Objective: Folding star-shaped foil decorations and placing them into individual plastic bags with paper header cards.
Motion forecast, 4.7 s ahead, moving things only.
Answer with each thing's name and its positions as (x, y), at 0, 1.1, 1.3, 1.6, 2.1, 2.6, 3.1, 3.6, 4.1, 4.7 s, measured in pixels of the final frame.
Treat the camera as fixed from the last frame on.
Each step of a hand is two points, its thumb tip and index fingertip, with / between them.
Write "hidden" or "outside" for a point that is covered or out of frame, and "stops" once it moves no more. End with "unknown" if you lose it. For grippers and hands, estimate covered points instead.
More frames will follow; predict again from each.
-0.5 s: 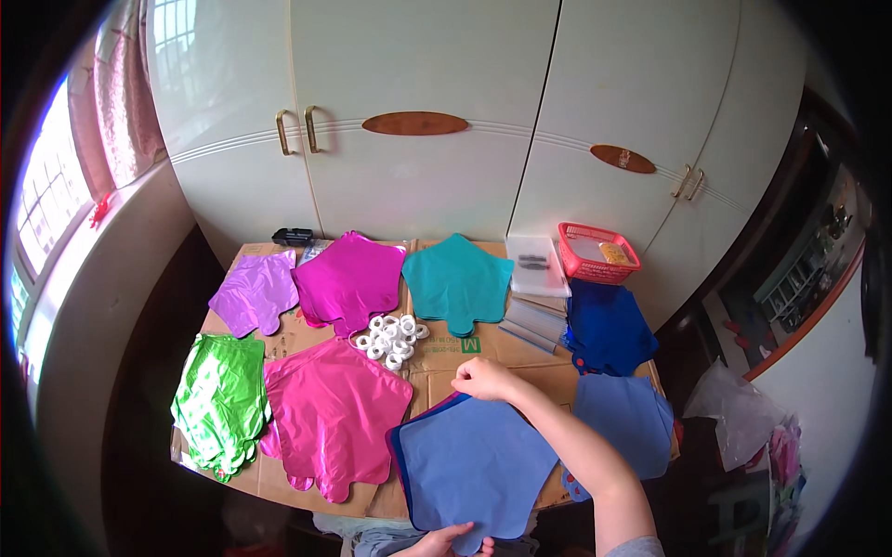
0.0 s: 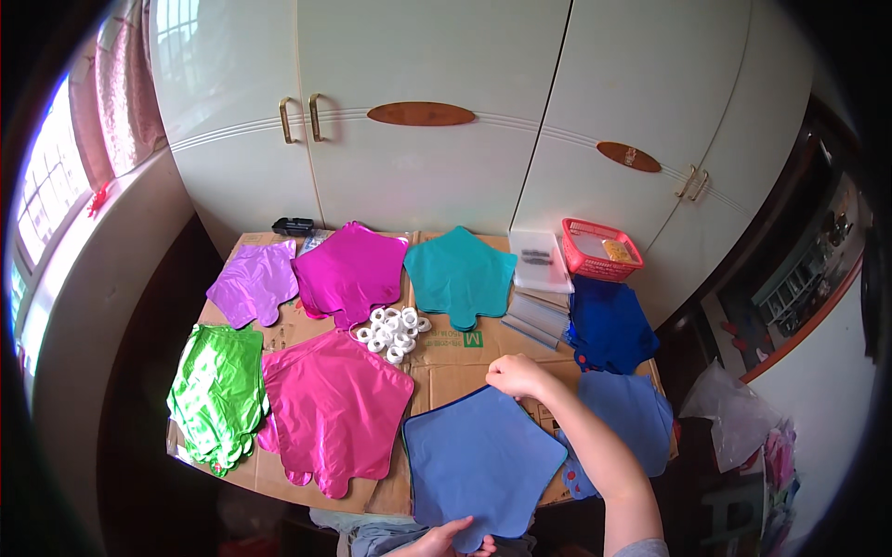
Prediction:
stack of star foil balloons, light blue on top and pink underneath: (479, 462) (476, 457) (477, 457) (488, 427) (477, 411) (481, 406) (482, 411) (484, 413) (492, 410) (494, 412)
left hand: (466, 516)/(486, 531) (470, 510)/(478, 530) (473, 515)/(479, 534) (486, 487)/(493, 497) (480, 469)/(486, 478) (478, 469)/(489, 478) (432, 438)/(421, 421) (437, 408)/(417, 406) (463, 439)/(459, 431) (466, 430)/(463, 419)
right hand: (489, 378)/(495, 388) (472, 377)/(483, 382) (477, 376)/(487, 382) (487, 347)/(494, 346) (480, 346)/(487, 339) (466, 400)/(468, 375) (465, 405)/(463, 376) (457, 414)/(455, 378) (467, 411)/(461, 385) (477, 384)/(486, 385)

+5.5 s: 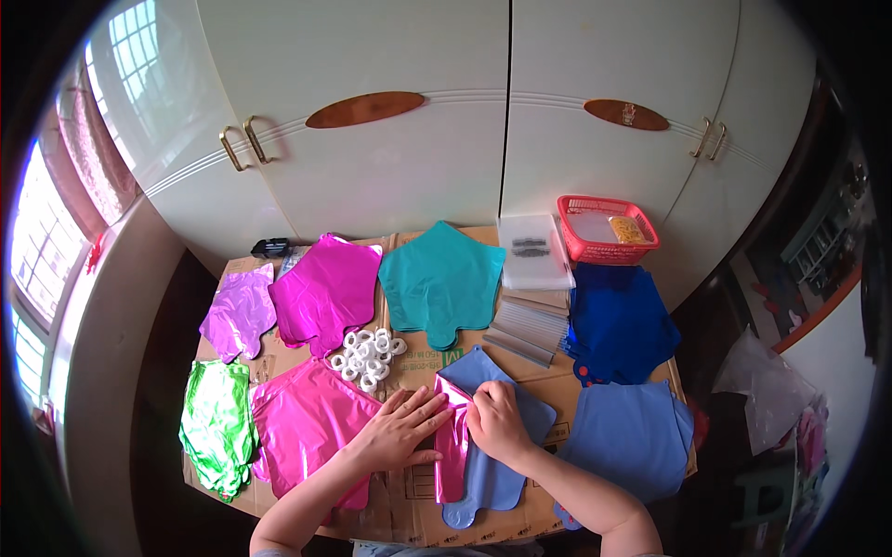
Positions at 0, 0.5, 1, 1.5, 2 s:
left hand: (444, 456)/(451, 407) (425, 430)/(414, 404) (415, 418)/(398, 408) (436, 432)/(425, 432) (459, 436)/(448, 431)
right hand: (469, 407)/(476, 403) (451, 421)/(454, 403) (449, 428)/(439, 405) (448, 431)/(438, 400) (461, 413)/(463, 398)

